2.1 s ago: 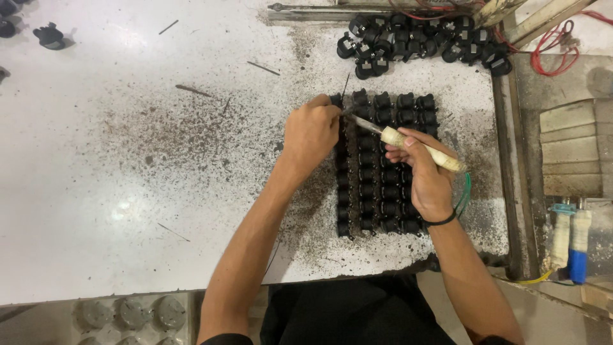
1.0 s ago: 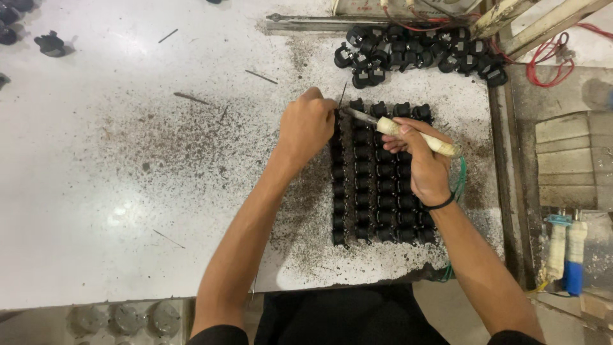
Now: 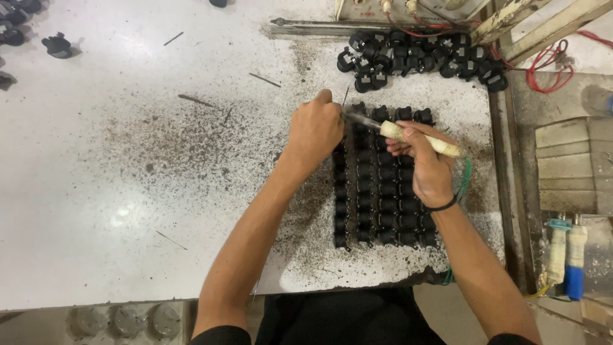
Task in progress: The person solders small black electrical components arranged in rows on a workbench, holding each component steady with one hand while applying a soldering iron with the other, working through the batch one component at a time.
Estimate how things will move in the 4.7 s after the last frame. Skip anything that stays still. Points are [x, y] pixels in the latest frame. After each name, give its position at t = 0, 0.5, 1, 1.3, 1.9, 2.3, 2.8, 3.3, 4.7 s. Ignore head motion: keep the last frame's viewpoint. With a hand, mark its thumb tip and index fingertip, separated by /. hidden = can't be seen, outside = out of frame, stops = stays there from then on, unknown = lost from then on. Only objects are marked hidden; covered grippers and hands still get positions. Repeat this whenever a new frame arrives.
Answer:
soldering iron with cream taped handle: [401, 134] [401, 132] [452, 122] [431, 134] [426, 134] [425, 135] [422, 135] [423, 133] [426, 150]
thin solder wire: hidden hidden hidden hidden [364, 109] [364, 109] [363, 109] hidden [362, 123]
left hand: [350, 105]/[339, 112] [340, 101]/[341, 104] [362, 81]/[370, 82] [360, 94]/[374, 86] [360, 106]/[366, 104] [359, 108]/[359, 109] [359, 105]/[362, 105] [364, 101]/[365, 100] [357, 125]/[363, 122]
right hand: [410, 118]/[396, 111] [405, 119]/[393, 109] [457, 104]/[441, 94] [429, 119]/[422, 105] [429, 121]/[418, 112] [432, 121]/[420, 113] [426, 123]/[416, 113] [428, 119]/[419, 108] [434, 143]/[427, 133]

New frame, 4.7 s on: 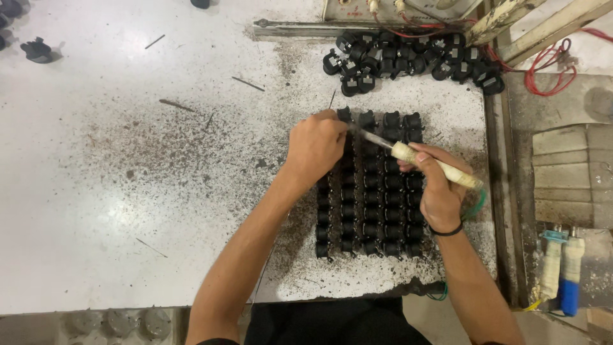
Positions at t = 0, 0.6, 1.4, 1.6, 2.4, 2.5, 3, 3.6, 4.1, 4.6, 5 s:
soldering iron with cream taped handle: [415, 157] [423, 172] [421, 174] [418, 175] [418, 194] [416, 193] [417, 195] [418, 195] [422, 206] [413, 212] [416, 191]
thin solder wire: [349, 128] [347, 133] hidden hidden [353, 156] [354, 157] hidden hidden [348, 163] [352, 163] [353, 169]
left hand: [344, 130]/[350, 127] [339, 137]/[342, 129] [346, 150]/[350, 146] [345, 146]/[351, 143] [340, 167]/[347, 159] [342, 166]/[348, 159] [346, 169]/[351, 161] [343, 164]/[348, 161] [340, 170]/[341, 163] [340, 176]/[346, 162] [339, 170]/[348, 158]
right hand: [423, 150]/[416, 139] [430, 164]/[422, 151] [428, 169]/[418, 159] [426, 169]/[418, 157] [426, 195]/[419, 181] [424, 193]/[417, 181] [424, 193]/[417, 182] [425, 194]/[419, 181] [429, 204]/[425, 189] [405, 212]/[405, 195] [411, 196]/[404, 180]

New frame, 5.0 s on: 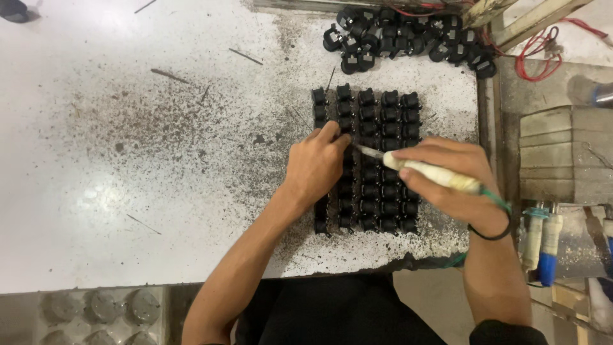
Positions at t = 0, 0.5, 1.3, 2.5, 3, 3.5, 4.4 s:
soldering iron with cream taped handle: [414, 168] [415, 193] [414, 195] [417, 210] [414, 211] [412, 215] [412, 233]
thin solder wire: [350, 148] [350, 155] hidden hidden hidden [351, 171] [350, 185]
left hand: [337, 149]/[346, 137] [338, 161]/[346, 154] [342, 165]/[345, 161] [335, 168]/[347, 154] [338, 181]/[343, 177] [339, 179]/[346, 173] [335, 195]/[345, 185]
right hand: [409, 172]/[402, 157] [423, 193]/[416, 181] [423, 193]/[415, 182] [427, 210]/[419, 198] [424, 209]/[414, 200] [422, 213]/[415, 202] [425, 234]/[417, 219]

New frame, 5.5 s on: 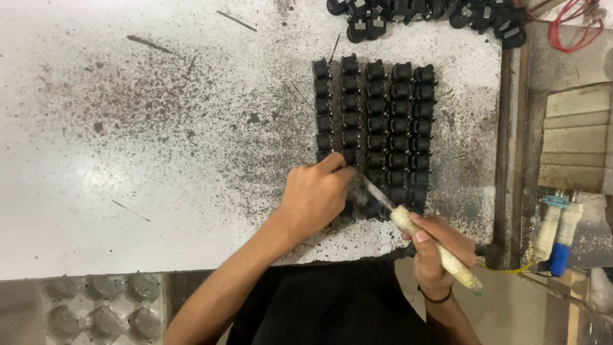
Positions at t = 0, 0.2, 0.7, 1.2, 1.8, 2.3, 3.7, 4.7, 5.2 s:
soldering iron with cream taped handle: [414, 229] [408, 230] [415, 248] [412, 245] [410, 248] [413, 266] [410, 265] [424, 274] [425, 266]
thin solder wire: hidden hidden [355, 190] [353, 189] [352, 201] [351, 211] [352, 206] [371, 214] [369, 213]
left hand: [345, 179]/[349, 174] [344, 178]/[345, 175] [337, 202]/[348, 190] [342, 202]/[347, 194] [343, 197]/[348, 190] [333, 223]/[343, 210] [339, 219]/[345, 207] [351, 226]/[365, 211] [358, 223]/[369, 212]
right hand: [427, 230]/[421, 215] [415, 234]/[409, 223] [423, 251]/[418, 233] [423, 247]/[416, 231] [416, 253]/[410, 238] [424, 269]/[417, 253] [421, 267]/[414, 249] [434, 280]/[428, 262] [441, 271]/[427, 262]

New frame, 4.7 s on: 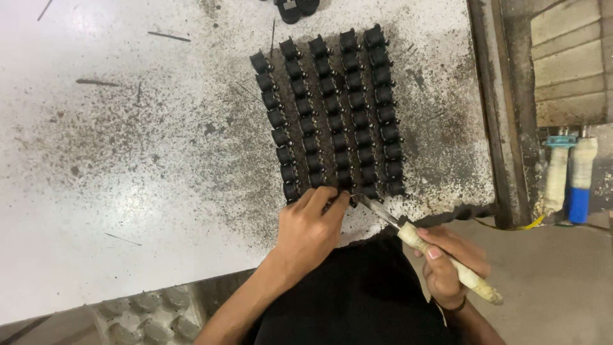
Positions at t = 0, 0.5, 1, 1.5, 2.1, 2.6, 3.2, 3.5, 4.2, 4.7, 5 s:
soldering iron with cream taped handle: [423, 245] [430, 236] [424, 221] [413, 214] [436, 204] [420, 222] [423, 219] [423, 216] [427, 199] [415, 206] [421, 194]
thin solder wire: [351, 196] [350, 194] hidden hidden [361, 157] [348, 174] [350, 171] [352, 169] [348, 155] stops
left hand: [333, 211]/[343, 193] [341, 207]/[350, 194] [344, 198]/[346, 194] [343, 195]/[345, 186] [335, 183]/[349, 153] [337, 189]/[343, 174] [339, 190]/[346, 173] [341, 188]/[345, 178] [323, 172]/[327, 158] [330, 171]/[339, 158] [333, 166]/[343, 158]
right hand: [434, 250]/[426, 232] [447, 238]/[431, 230] [434, 220]/[427, 208] [405, 209]/[396, 187] [447, 203]/[441, 187] [431, 225]/[421, 207] [430, 216]/[422, 200] [437, 215]/[431, 199] [438, 201]/[431, 187] [416, 206]/[412, 191] [431, 193]/[419, 180]

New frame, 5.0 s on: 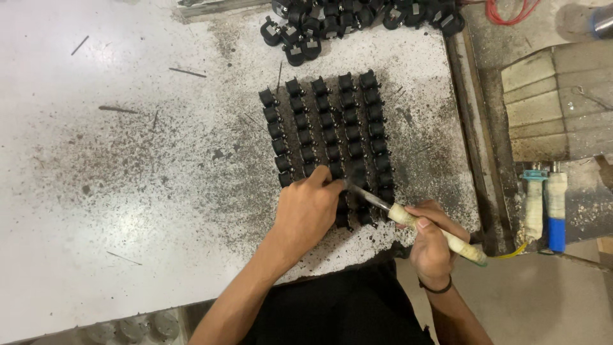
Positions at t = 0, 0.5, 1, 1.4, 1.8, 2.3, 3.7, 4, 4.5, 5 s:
soldering iron with cream taped handle: [413, 222] [417, 224] [407, 227] [415, 208] [403, 210] [412, 206] [414, 203] [405, 209] [415, 186] [410, 183]
thin solder wire: [347, 183] [344, 180] [346, 179] [341, 174] [338, 168] [343, 167] [344, 164] [343, 161] [352, 108] [345, 145]
left hand: [331, 194]/[340, 187] [335, 193]/[341, 185] [331, 193]/[337, 185] [316, 189]/[328, 179] [321, 181]/[331, 170] [330, 179]/[337, 166] [331, 175]/[336, 169] [331, 173]/[336, 168] [321, 136]/[328, 119] [331, 157]/[337, 152]
right hand: [422, 222]/[411, 209] [425, 230]/[419, 212] [413, 232]/[408, 215] [425, 209]/[418, 195] [406, 214]/[402, 198] [421, 207]/[412, 194] [426, 205]/[419, 191] [412, 211]/[405, 195] [424, 186]/[417, 170] [419, 179]/[409, 165]

